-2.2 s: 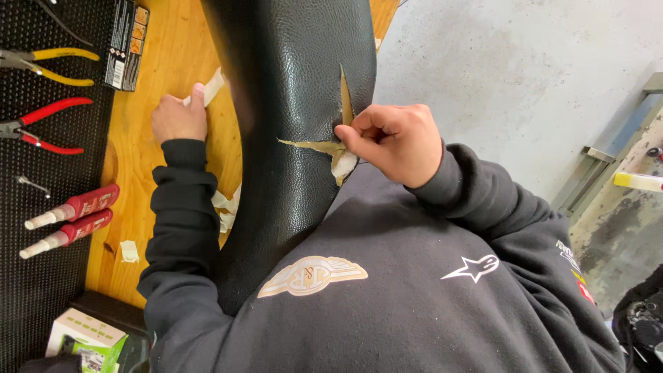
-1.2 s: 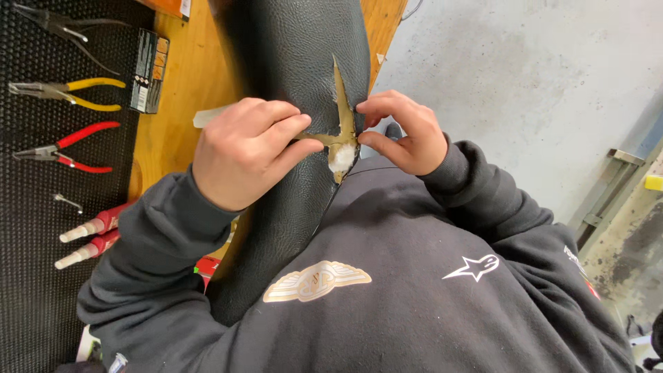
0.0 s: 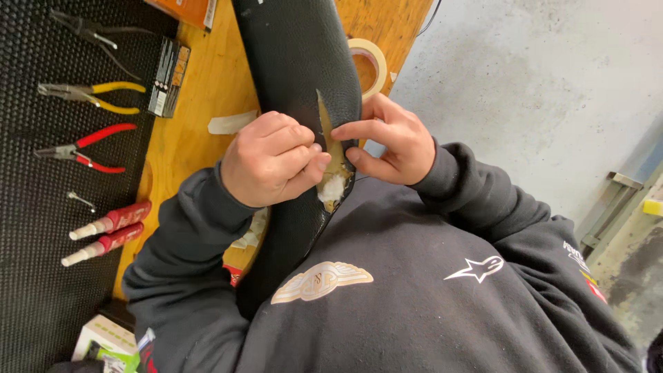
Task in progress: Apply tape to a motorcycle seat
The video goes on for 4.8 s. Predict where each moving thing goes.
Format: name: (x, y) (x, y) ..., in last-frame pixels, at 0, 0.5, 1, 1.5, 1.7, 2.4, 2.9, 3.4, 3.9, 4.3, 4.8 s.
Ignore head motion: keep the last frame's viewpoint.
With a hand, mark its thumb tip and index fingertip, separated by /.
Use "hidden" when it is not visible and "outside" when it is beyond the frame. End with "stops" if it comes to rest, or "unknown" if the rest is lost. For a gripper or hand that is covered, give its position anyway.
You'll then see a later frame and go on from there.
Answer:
black torn motorcycle seat: (300, 104) (303, 110) (296, 113) (261, 107) stops
roll of masking tape: (365, 68) (365, 68) (365, 68) (359, 70) (357, 70) (354, 193) (391, 184) (385, 190) (360, 192) (363, 192) (360, 185)
small tuft of white stuffing: hidden hidden hidden (341, 39) (341, 39) (312, 161) (333, 192) (268, 156) (238, 140) (229, 146) (212, 160)
left hand: (324, 151)/(314, 157) (316, 161)/(313, 162) (292, 179)/(299, 166) (244, 178)/(255, 168) (237, 178)/(246, 177) (296, 214)/(283, 178) (326, 213)/(329, 204) (214, 162)/(227, 157) (222, 139)/(214, 112) (217, 182)/(212, 173) (266, 201)/(264, 192)
right hand: (349, 147)/(337, 131) (349, 159)/(335, 134) (372, 126)/(370, 106) (357, 102)/(352, 79) (355, 101)/(355, 88) (384, 228)/(384, 200) (452, 202)/(414, 201) (436, 209)/(424, 203) (398, 193)/(400, 186) (400, 189)/(401, 186) (396, 179)/(394, 178)

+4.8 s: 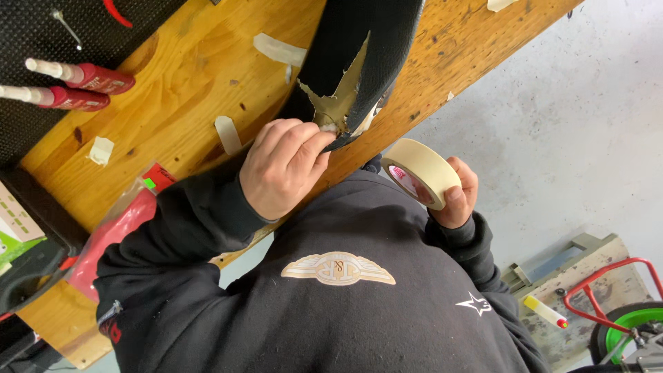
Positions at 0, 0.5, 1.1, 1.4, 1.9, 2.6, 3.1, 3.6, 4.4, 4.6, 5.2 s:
roll of masking tape: (421, 174) (421, 164) (435, 161) (443, 156) (407, 170) (412, 170) (416, 173) (409, 173) (412, 174) stops
left hand: (325, 143)/(335, 133) (327, 138)/(325, 128) (338, 137)/(325, 125) (361, 183)/(329, 151) (388, 154)/(405, 164) (385, 143)/(393, 150) (391, 168)/(394, 150) (380, 167)/(387, 161) (387, 170)/(394, 162) stops
right hand: (452, 185)/(436, 185) (448, 177)/(434, 177) (497, 159)/(457, 188) (501, 143)/(467, 167) (446, 180)/(415, 155) (401, 182)/(427, 156) (399, 184)/(420, 162) (391, 185)/(412, 164) (392, 185)/(412, 165) stops

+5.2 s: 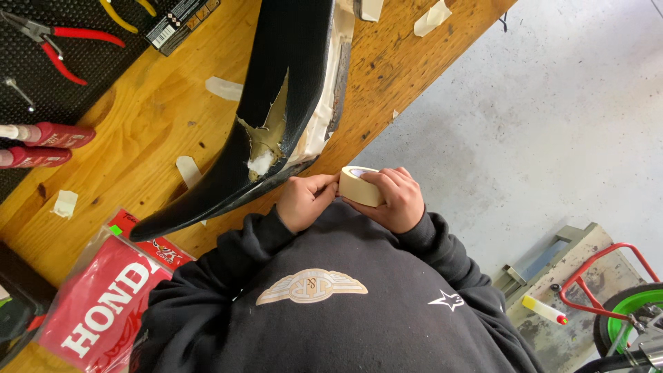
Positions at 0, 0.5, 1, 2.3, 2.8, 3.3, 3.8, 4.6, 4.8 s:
roll of masking tape: (362, 186) (362, 189) (362, 188) (361, 193) (357, 194) (396, 190) (383, 203) (392, 197) (392, 206)
left hand: (337, 183)/(345, 177) (338, 188)/(344, 181) (339, 186)/(342, 182) (343, 190)/(344, 187) (328, 187)/(326, 185) (333, 182)/(330, 183) (338, 174)/(332, 179) (361, 199)/(361, 188) (360, 206)/(362, 198)
right hand: (346, 199)/(363, 179) (348, 203)/(363, 181) (349, 202)/(364, 179) (351, 178)/(346, 178) (356, 221)/(358, 193) (391, 193)/(384, 189) (395, 194)/(392, 172) (426, 190)/(414, 171) (421, 200)/(414, 180)

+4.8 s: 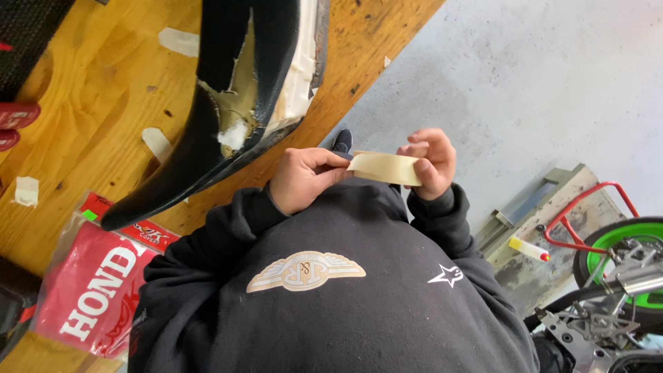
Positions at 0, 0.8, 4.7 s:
roll of masking tape: (386, 169) (386, 159) (364, 178)
left hand: (352, 172)/(353, 162) (332, 148)/(327, 138) (367, 200)/(359, 178)
right hand: (418, 161)/(410, 138) (385, 168)/(389, 144) (654, 309)/outside

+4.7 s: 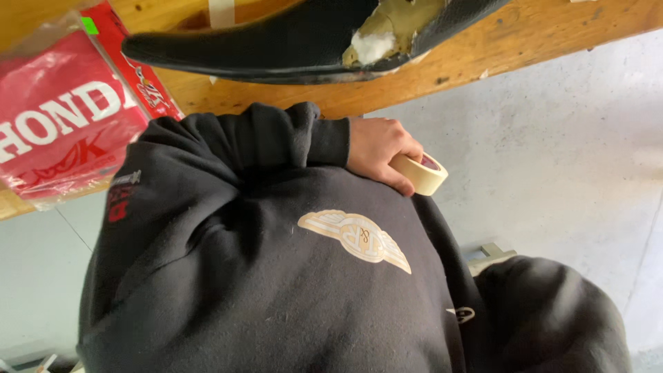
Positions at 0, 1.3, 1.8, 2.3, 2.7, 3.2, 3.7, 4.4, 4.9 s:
black torn motorcycle seat: (357, 31) (357, 31) (357, 31) (357, 31) (357, 31) outside outside outside outside
roll of masking tape: (420, 173) (410, 161) (412, 158) (409, 161) (406, 162) (402, 161) (399, 161) (455, 155) (448, 156)
right hand: outside (412, 169)/(422, 158) (411, 167)/(421, 153) (414, 169)/(423, 163) (411, 170)/(417, 162) (407, 165)/(415, 162) (405, 167)/(412, 163) (461, 188)/(474, 165) (438, 184)/(456, 160)

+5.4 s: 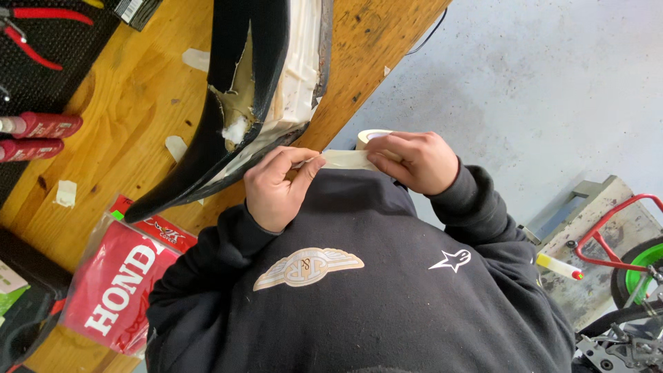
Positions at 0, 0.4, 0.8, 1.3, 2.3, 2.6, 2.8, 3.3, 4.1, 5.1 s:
roll of masking tape: (377, 145) (393, 150) (379, 156) (390, 131) (365, 152) (362, 151) (359, 152) (357, 154) stops
used strip of masking tape: (196, 60) (196, 60) (196, 60) (196, 60) (196, 60) (199, 63) (195, 67) (173, 45) (177, 83) hidden
short torn piece of masking tape: (344, 160) (344, 171) (350, 186) (338, 188) (199, 51) (191, 44) (205, 45) (186, 46) (183, 81) hidden
left hand: (324, 158)/(317, 155) (355, 185)/(333, 141) (356, 183)/(347, 195) (336, 179)/(335, 191) (200, 54)/(203, 56) (196, 65)/(199, 52) (204, 55)/(193, 53) (175, 59)/(184, 38) (174, 68)/(166, 26) (255, 151)/(239, 174)
right hand: (372, 155)/(366, 149) (367, 168)/(367, 162) (359, 182)/(355, 178) (399, 146)/(396, 147) (370, 155)/(370, 156) (367, 156)/(367, 156) (363, 156)/(363, 156) (360, 160)/(361, 159) (355, 164)/(355, 162) (360, 159)/(354, 157)

